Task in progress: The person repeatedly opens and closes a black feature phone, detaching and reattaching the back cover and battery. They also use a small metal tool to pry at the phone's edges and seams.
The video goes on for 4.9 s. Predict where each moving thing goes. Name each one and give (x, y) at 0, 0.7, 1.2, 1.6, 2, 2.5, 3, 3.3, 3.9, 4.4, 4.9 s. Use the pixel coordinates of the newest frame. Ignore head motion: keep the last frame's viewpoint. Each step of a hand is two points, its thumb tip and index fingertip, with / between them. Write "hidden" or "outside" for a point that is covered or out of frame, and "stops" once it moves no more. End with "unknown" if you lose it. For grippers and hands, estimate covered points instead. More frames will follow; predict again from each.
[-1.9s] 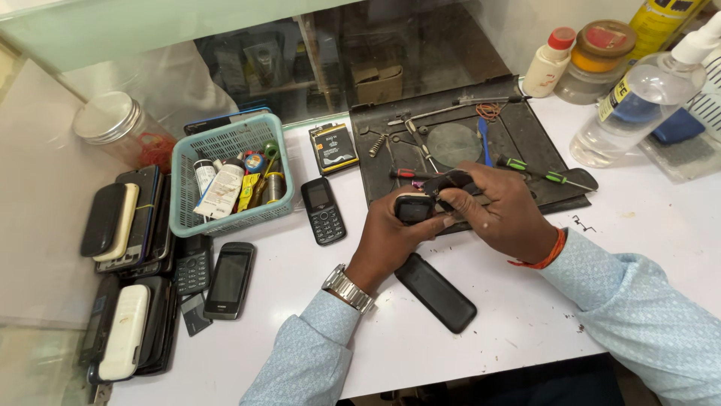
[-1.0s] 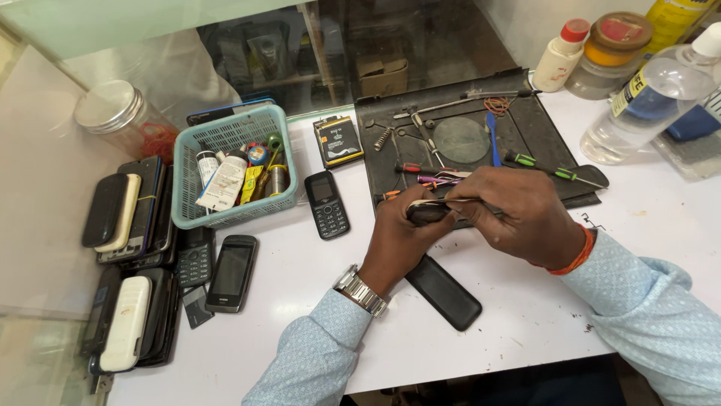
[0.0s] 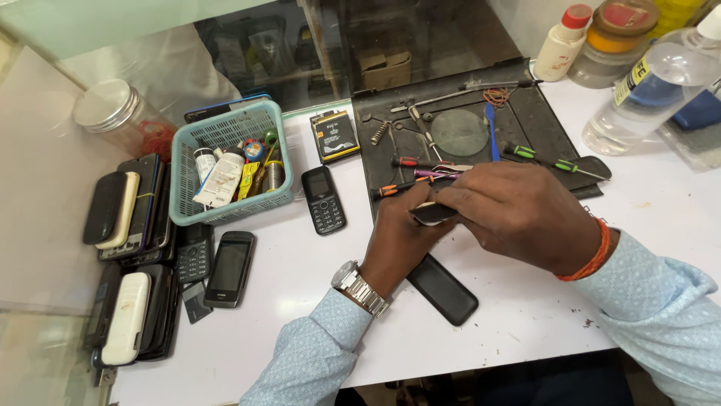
black feature phone with beige back: (431, 214) (433, 210) (450, 215) (444, 220) (444, 216) (443, 198) (433, 192) (431, 192) (414, 186) (423, 180) (424, 183)
thin black plastic pry card with gold lettering: (446, 204) (444, 184) (461, 210) (457, 215) (442, 191) (458, 146) (454, 143) (450, 139) (391, 136) (406, 130) (399, 129)
left hand: (461, 218)/(438, 209) (465, 218)/(453, 192) (465, 221)/(443, 214) (464, 222)/(442, 213) (466, 224)/(453, 200) (469, 219)/(441, 171) (463, 209)/(436, 157) (457, 204)/(436, 155) (439, 185)/(415, 157) (435, 188)/(421, 147) (416, 175)/(412, 148)
right hand: (457, 208)/(442, 192) (444, 205)/(447, 175) (452, 215)/(452, 200) (457, 213)/(450, 201) (450, 199)/(448, 187) (470, 156)/(464, 160) (473, 153)/(454, 158) (499, 132)/(471, 119) (448, 193)/(436, 131) (431, 214)/(415, 179) (431, 207)/(415, 175)

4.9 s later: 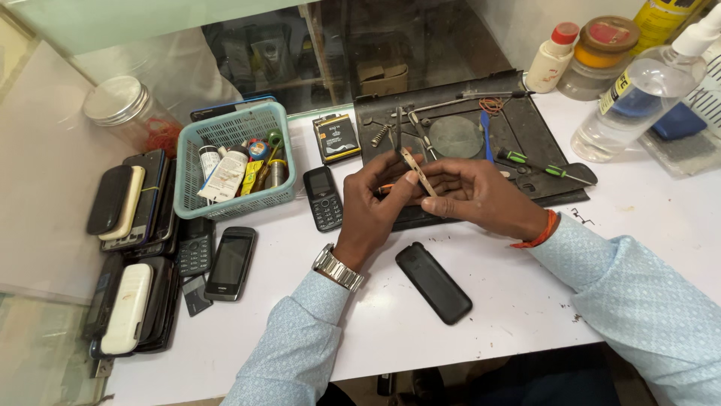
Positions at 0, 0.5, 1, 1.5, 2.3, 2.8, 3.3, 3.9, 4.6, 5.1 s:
black feature phone with beige back: (420, 184) (427, 189) (433, 194) (435, 196) (433, 204) (431, 203) (431, 203) (430, 203) (452, 206) (434, 190)
thin black plastic pry card with gold lettering: (398, 132) (422, 135) (432, 141) (441, 146) (443, 153) (445, 155) (447, 154) (446, 150) (448, 147) (436, 137)
left hand: (414, 175)/(410, 150) (430, 182)/(429, 158) (428, 188)/(424, 163) (433, 192)/(429, 162) (433, 195)/(433, 171) (430, 190)/(435, 169) (427, 187)/(436, 166) (424, 184)/(438, 168) (443, 201)/(439, 177) (452, 208)/(445, 184)
right hand: (427, 206)/(412, 176) (420, 214)/(418, 179) (424, 215)/(422, 185) (424, 213)/(427, 179) (425, 219)/(421, 192) (422, 217)/(426, 193) (423, 218)/(424, 192) (423, 216)/(425, 188) (449, 207)/(447, 198) (433, 191)/(428, 171)

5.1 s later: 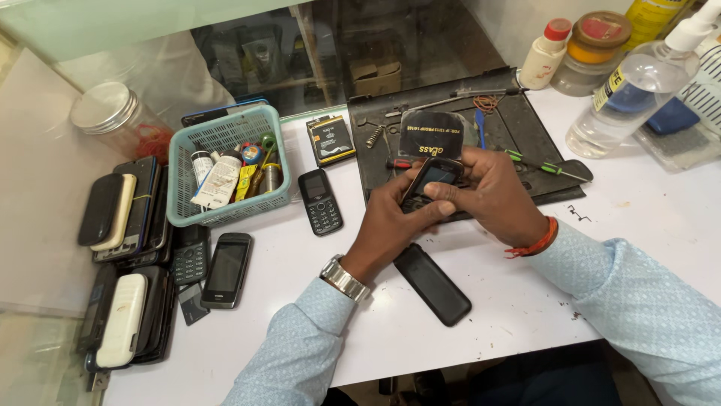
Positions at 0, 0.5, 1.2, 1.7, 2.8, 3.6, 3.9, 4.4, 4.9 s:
black feature phone with beige back: (430, 189) (424, 202) (406, 189) (408, 189) (418, 194) (412, 199) stops
thin black plastic pry card with gold lettering: (431, 136) (447, 147) (447, 151) (453, 154) (457, 168) (447, 172) (449, 174) (447, 157) (447, 166)
left hand: (449, 207)/(441, 183) (415, 181)/(419, 213) (394, 171)/(411, 189) (407, 184)/(399, 202) (408, 197)/(413, 212) (416, 197)/(410, 205) (418, 199)/(410, 209) (398, 187)/(415, 210) (400, 190)/(413, 213)
right hand: (430, 191)/(424, 170) (451, 166)/(446, 167) (445, 170)/(437, 170) (448, 173)/(440, 168) (449, 175)/(446, 172) (447, 173)/(443, 173) (448, 178)/(441, 175) (445, 173)/(435, 167) (439, 180)/(436, 176)

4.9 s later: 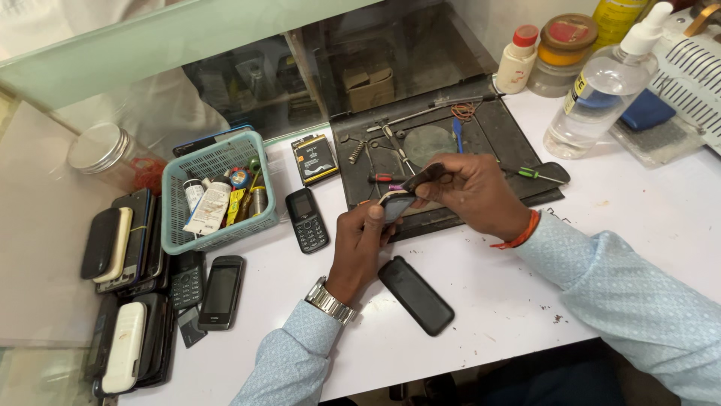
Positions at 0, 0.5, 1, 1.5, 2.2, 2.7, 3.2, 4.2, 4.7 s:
black feature phone with beige back: (393, 210) (391, 212) (387, 219) (394, 228) (396, 207) stops
thin black plastic pry card with gold lettering: (426, 177) (432, 186) (430, 189) (450, 202) (439, 169) (433, 174) (428, 180) (436, 180) (426, 178)
left hand: (379, 203)/(398, 223) (372, 212)/(394, 223) (385, 234)/(391, 211) (403, 244)/(404, 209) (376, 205)/(402, 227) (369, 193)/(400, 212) (366, 192)/(399, 213) (374, 201)/(408, 198) (376, 201)/(403, 215)
right hand: (418, 191)/(416, 187) (417, 199)/(414, 193) (429, 198)/(424, 194) (442, 207)/(430, 200) (428, 191)/(427, 178) (423, 191)/(419, 181) (415, 198)/(413, 190) (424, 190)/(427, 192) (421, 193)/(419, 183)

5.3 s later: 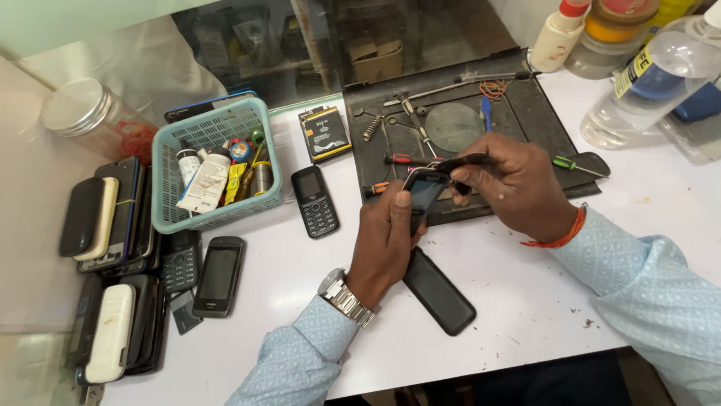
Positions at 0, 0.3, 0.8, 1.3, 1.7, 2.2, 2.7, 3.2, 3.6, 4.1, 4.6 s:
black feature phone with beige back: (420, 200) (422, 205) (425, 211) (414, 194) (418, 195) (413, 191) (405, 196) (405, 194) (412, 199) (418, 201) (416, 204)
thin black plastic pry card with gold lettering: (466, 165) (466, 172) (467, 176) (455, 155) (458, 159) (456, 166) (428, 176) (429, 180) (430, 173) (428, 174) (425, 169)
left hand: (406, 190)/(423, 205) (408, 196)/(422, 204) (412, 206)/(422, 217) (397, 186)/(413, 213) (402, 187)/(417, 212) (408, 183)/(413, 196) (430, 192)/(403, 160) (414, 185)/(403, 160) (412, 183)/(411, 160) (416, 185)/(401, 155) (408, 181)/(398, 152)
right hand: (456, 173)/(458, 173) (460, 180)/(459, 176) (459, 194)/(458, 175) (454, 177)/(444, 171) (454, 181)/(446, 177) (450, 185)/(442, 177) (442, 194)/(436, 170) (422, 199)/(415, 174) (420, 188)/(414, 185) (423, 177)/(406, 175) (417, 174)/(406, 183)

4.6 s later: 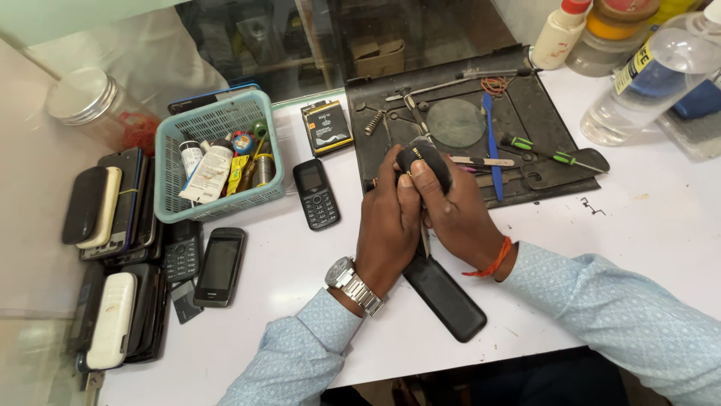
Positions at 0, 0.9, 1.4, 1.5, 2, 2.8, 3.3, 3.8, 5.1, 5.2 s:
black feature phone with beige back: (416, 197) (421, 206) (412, 188) (412, 185) (422, 194) (428, 200) (421, 208) (419, 221) (411, 233) (413, 234)
thin black plastic pry card with gold lettering: (425, 162) (452, 164) (446, 162) (450, 161) (447, 170) (451, 178) (434, 178) (436, 181) (447, 170) (447, 171)
left hand: (407, 174)/(399, 146) (448, 214)/(400, 141) (426, 194)/(408, 144) (429, 188)/(422, 151) (408, 178)/(428, 187) (420, 190)/(433, 205) (410, 187)/(428, 197) (407, 184)/(437, 201) (380, 170)/(436, 219) (381, 170)/(438, 217)
right hand: (416, 167)/(406, 177) (441, 168)/(429, 165) (435, 170)/(433, 166) (437, 167)/(434, 165) (429, 203)/(433, 176) (429, 210)/(438, 185) (407, 252)/(426, 175) (407, 236)/(430, 189) (433, 179)/(432, 190) (433, 176)/(432, 190)

